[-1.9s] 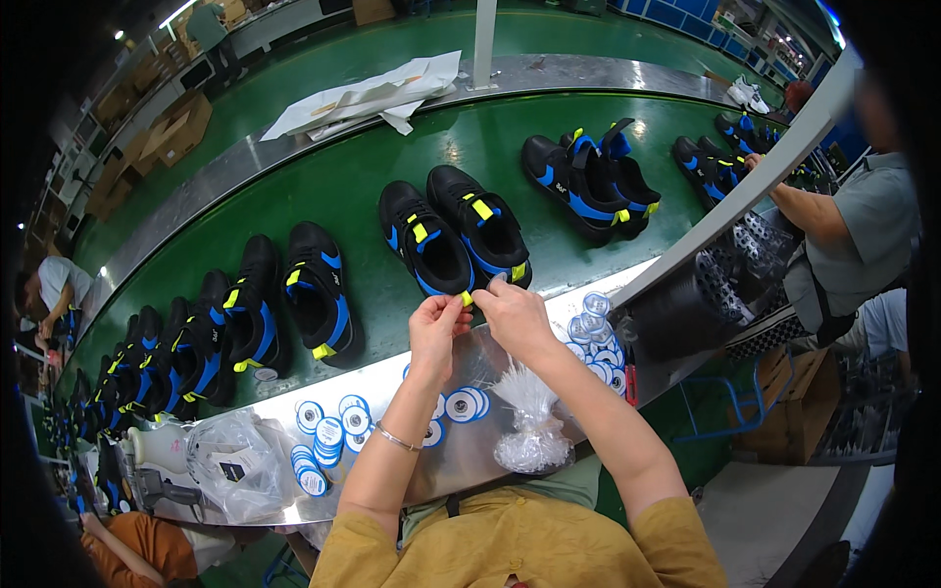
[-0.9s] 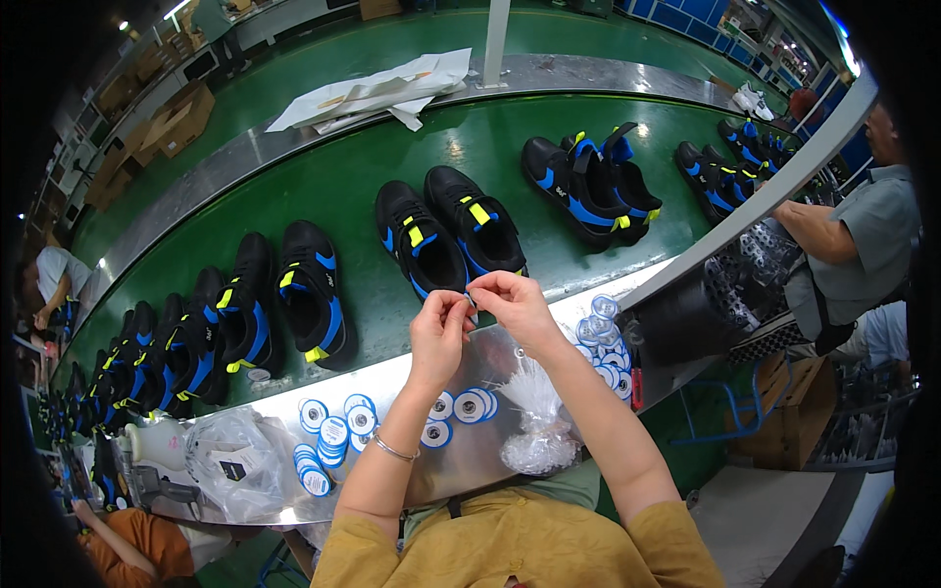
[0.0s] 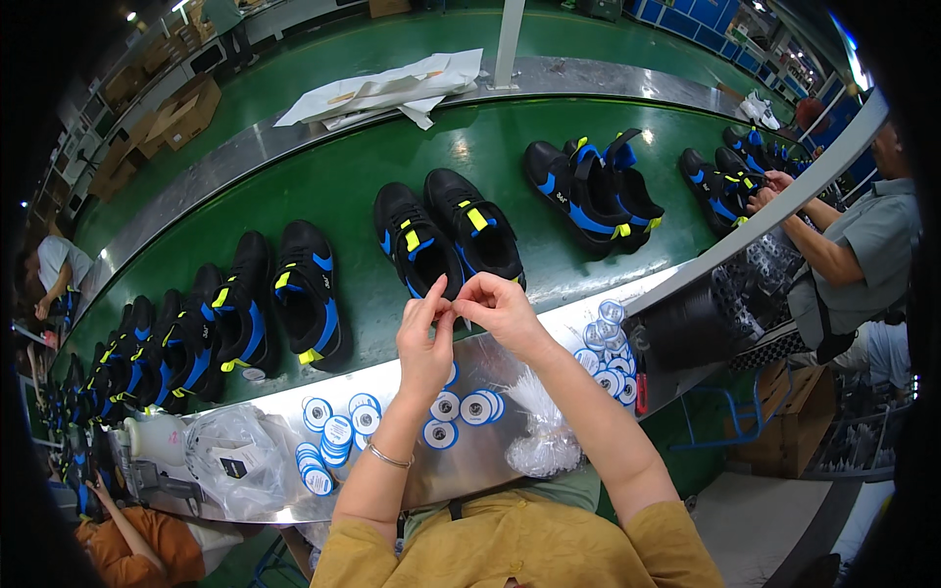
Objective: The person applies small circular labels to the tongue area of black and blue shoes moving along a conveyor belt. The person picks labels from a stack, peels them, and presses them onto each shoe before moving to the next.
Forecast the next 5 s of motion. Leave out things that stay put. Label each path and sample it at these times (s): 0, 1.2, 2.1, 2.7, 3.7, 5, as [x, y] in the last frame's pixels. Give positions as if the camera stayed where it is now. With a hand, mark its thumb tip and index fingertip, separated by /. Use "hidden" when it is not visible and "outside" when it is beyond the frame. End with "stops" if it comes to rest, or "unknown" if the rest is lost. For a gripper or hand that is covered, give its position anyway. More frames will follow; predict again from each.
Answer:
round blue and white label: [440, 432] [440, 432] [440, 432] [440, 432] hidden [514, 381]
left hand: [450, 313]/[446, 278] [542, 403]/[539, 388] [580, 438]/[584, 403] [586, 437]/[587, 405] [519, 407]/[508, 382] [553, 383]/[547, 384]
right hand: [456, 305]/[458, 301] [558, 348]/[566, 346] [563, 328]/[565, 331] [589, 280]/[591, 288] [608, 323]/[602, 326] [558, 374]/[548, 367]

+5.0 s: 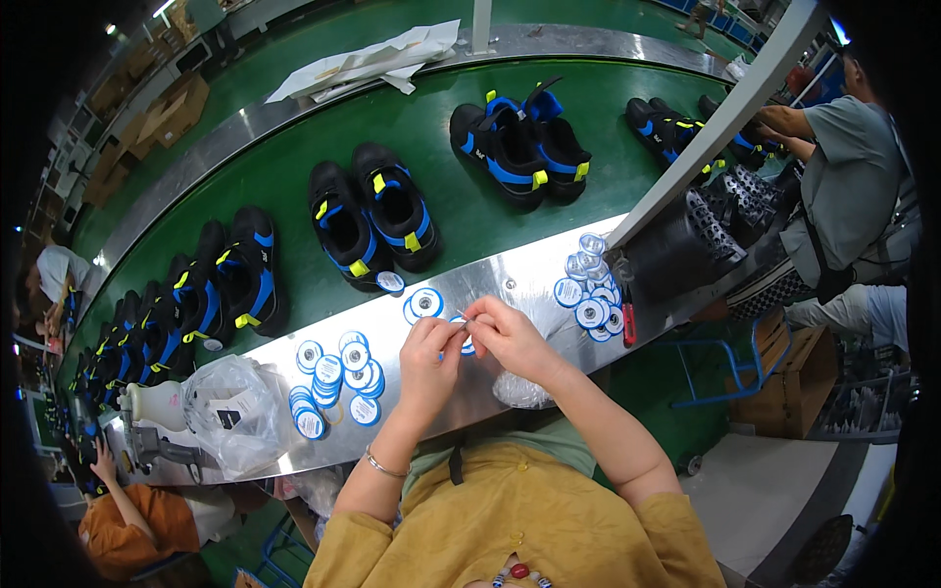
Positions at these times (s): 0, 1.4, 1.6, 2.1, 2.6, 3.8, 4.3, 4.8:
black and blue shoe with strap: [497, 151] [500, 172] [497, 174] [494, 175] stops
round blue and white label: [460, 328] hidden hidden [526, 218] [509, 235] [503, 242] stops
left hand: [464, 334]/[458, 334] [515, 225]/[497, 206] [508, 233]/[498, 231] [498, 231]/[498, 231] [476, 217]/[478, 216] [493, 224]/[498, 206] stops
right hand: [471, 324]/[462, 316] [540, 230]/[540, 230] [541, 229]/[542, 227] [531, 230]/[530, 228] [529, 219]/[525, 216] [502, 213]/[503, 212] [504, 216]/[503, 218] [504, 218]/[502, 221]

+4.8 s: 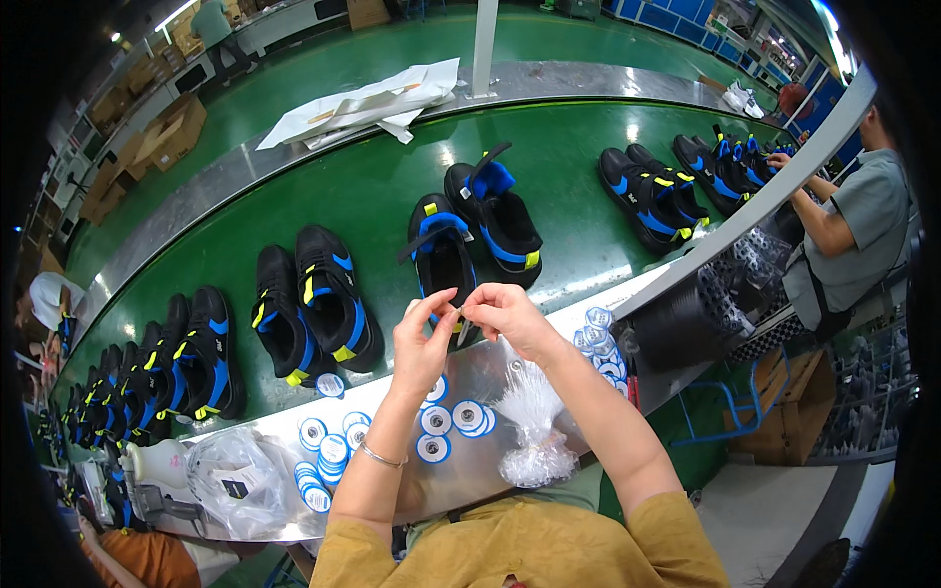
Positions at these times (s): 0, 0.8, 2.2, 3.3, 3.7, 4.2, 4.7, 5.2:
black and blue shoe with strap: [443, 254] [439, 276] [430, 273] [432, 265] [426, 268] [423, 269] [388, 273] [385, 269]
black and blue shoe with strap: [497, 222] [497, 222] [497, 222] [497, 222] [497, 222] [497, 222] [469, 234] [472, 254]
round blue and white label: [463, 334] hidden hidden [470, 360] [470, 360] [470, 360] [470, 360] hidden
left hand: [454, 316]/[452, 291] [417, 248]/[429, 236] [418, 293]/[409, 266] [443, 308]/[413, 262] [441, 312]/[415, 271] [433, 311]/[416, 279] [369, 285]/[352, 272] [445, 247]/[434, 238]
right hand: [466, 309]/[465, 311] [468, 241]/[476, 240] [438, 281]/[428, 274] [469, 276]/[449, 252] [466, 286]/[438, 264] [456, 291]/[428, 275] [470, 286]/[467, 267] [485, 237]/[481, 212]

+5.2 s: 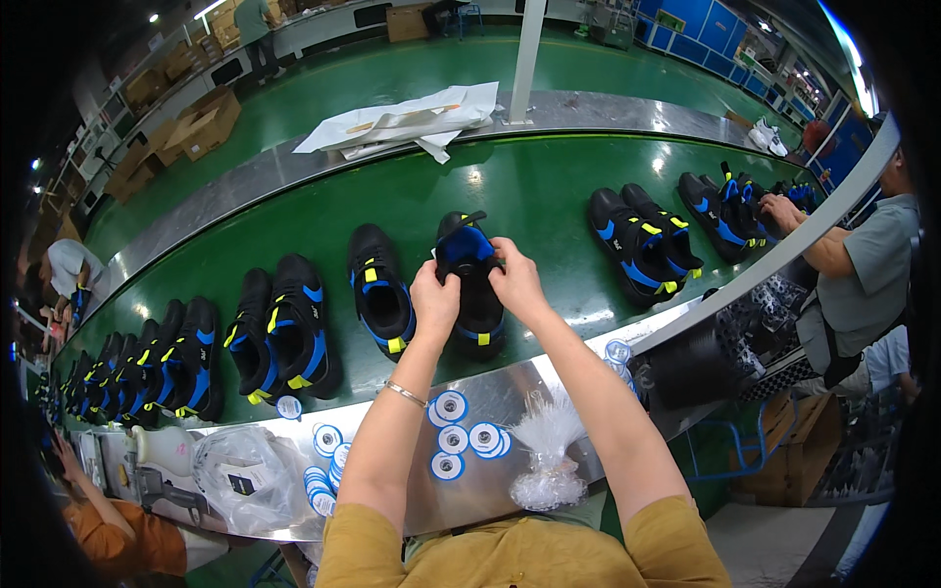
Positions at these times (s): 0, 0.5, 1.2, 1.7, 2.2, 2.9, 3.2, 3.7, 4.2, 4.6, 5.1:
black and blue shoe with strap: [472, 287] [469, 298] [473, 303] [464, 301] [461, 296] [429, 293] [426, 295] [403, 328] stops
left hand: [452, 274]/[442, 264] [453, 283]/[451, 266] [445, 267]/[450, 265] [432, 283]/[430, 264] [443, 303]/[450, 292] [393, 329]/[400, 314] [393, 326]/[397, 309] [450, 458]/[444, 441] [471, 504]/[465, 462] [470, 501]/[470, 463] [475, 497]/[477, 458]
right hand: [494, 267]/[492, 241] [479, 275]/[481, 254] [474, 284]/[460, 280] [471, 309]/[458, 287] [491, 272]/[487, 266] [452, 321]/[448, 316] [440, 326]/[441, 324] [607, 382]/[608, 382] [680, 443]/[678, 442] [701, 462]/[700, 461] [645, 448]/[641, 447]

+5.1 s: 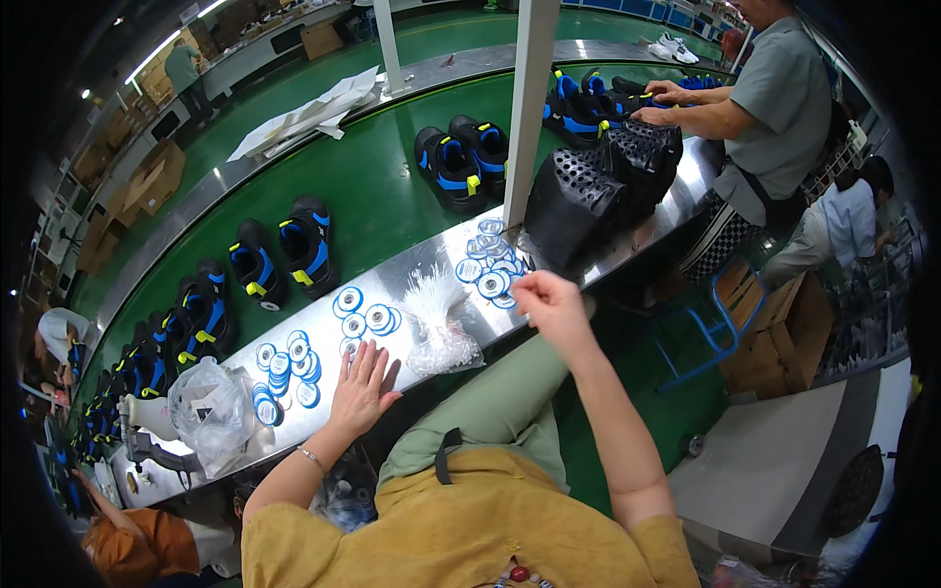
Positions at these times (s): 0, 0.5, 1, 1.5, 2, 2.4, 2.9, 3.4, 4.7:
round blue and white label: hidden [357, 328] [357, 328] [357, 328] [366, 324] [374, 320] [383, 315] [383, 308] [422, 263]
left hand: [397, 396]/[384, 352] [399, 405]/[377, 361] [462, 330]/[452, 297] [465, 340]/[458, 303] [391, 328]/[382, 311] [394, 332]/[379, 313] [387, 317]/[380, 324] [391, 316]/[376, 325] [415, 255]/[414, 259]
right hand: [514, 292]/[513, 294] [447, 272]/[460, 279] [447, 273]/[457, 277] [454, 198]/[445, 203] [429, 257]/[427, 260] [415, 281]/[414, 284] [409, 299]/[410, 302] [390, 300]/[395, 300] [436, 256]/[437, 253]

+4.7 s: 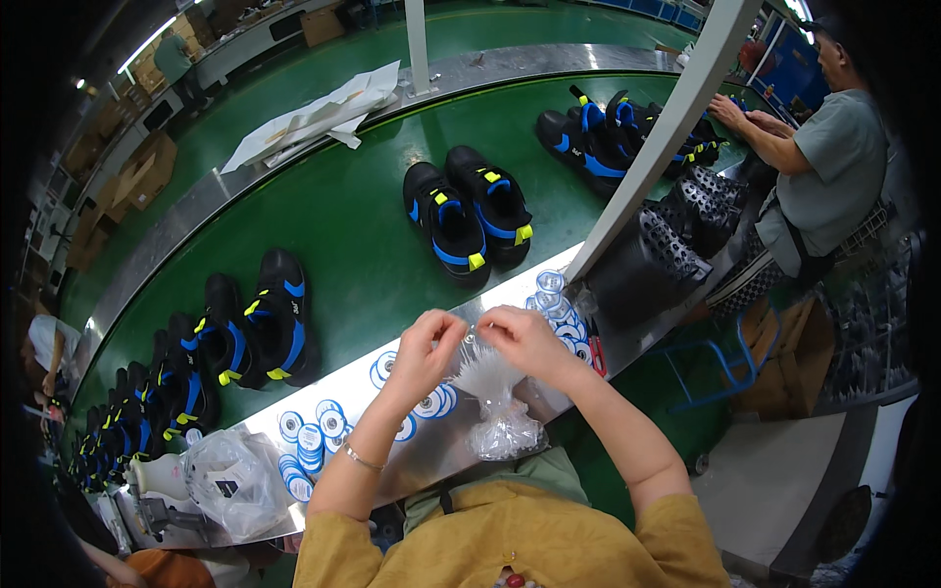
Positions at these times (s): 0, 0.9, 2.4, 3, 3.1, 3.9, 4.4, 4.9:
round blue and white label: [470, 341] [472, 276] [468, 278] [461, 283] [459, 283] [451, 290] stops
left hand: [459, 325]/[456, 327] [443, 264]/[445, 270] [454, 257]/[453, 262] [437, 265]/[443, 251] [438, 268]/[446, 252] [439, 276]/[436, 250] [409, 292]/[410, 290] [531, 393]/[526, 356]
right hand: [485, 329]/[485, 323] [489, 259]/[487, 254] [476, 247]/[474, 249] [452, 255]/[454, 255] [451, 255]/[453, 256] [444, 275]/[447, 275] [517, 304]/[522, 307] [514, 318]/[518, 321]

